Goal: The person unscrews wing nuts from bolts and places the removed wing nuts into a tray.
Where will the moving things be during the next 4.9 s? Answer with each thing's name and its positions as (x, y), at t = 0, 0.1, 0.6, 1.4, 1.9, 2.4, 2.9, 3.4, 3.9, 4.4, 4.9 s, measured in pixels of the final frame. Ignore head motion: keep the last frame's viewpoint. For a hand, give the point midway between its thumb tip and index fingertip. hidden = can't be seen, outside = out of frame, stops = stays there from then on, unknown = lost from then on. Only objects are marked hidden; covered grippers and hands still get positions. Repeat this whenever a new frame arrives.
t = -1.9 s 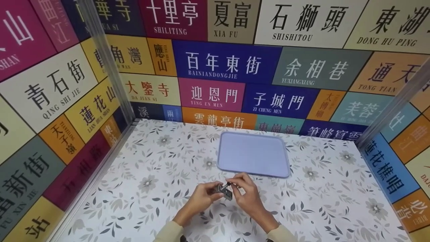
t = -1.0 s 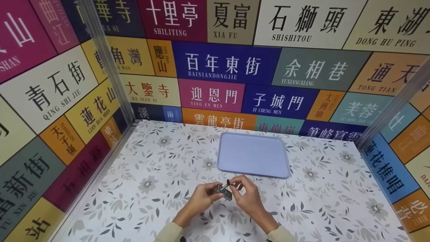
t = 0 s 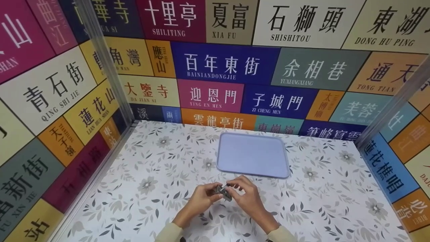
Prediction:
black wing nut: (230, 185) (230, 185) (228, 182) (229, 182) (229, 182) (233, 180) (239, 175) (248, 166) (251, 164) (258, 165) (256, 166)
right hand: (230, 182) (231, 181) (232, 180) (232, 180) (233, 179) (236, 177) (242, 172) (250, 164) (254, 161) (261, 163) (260, 163)

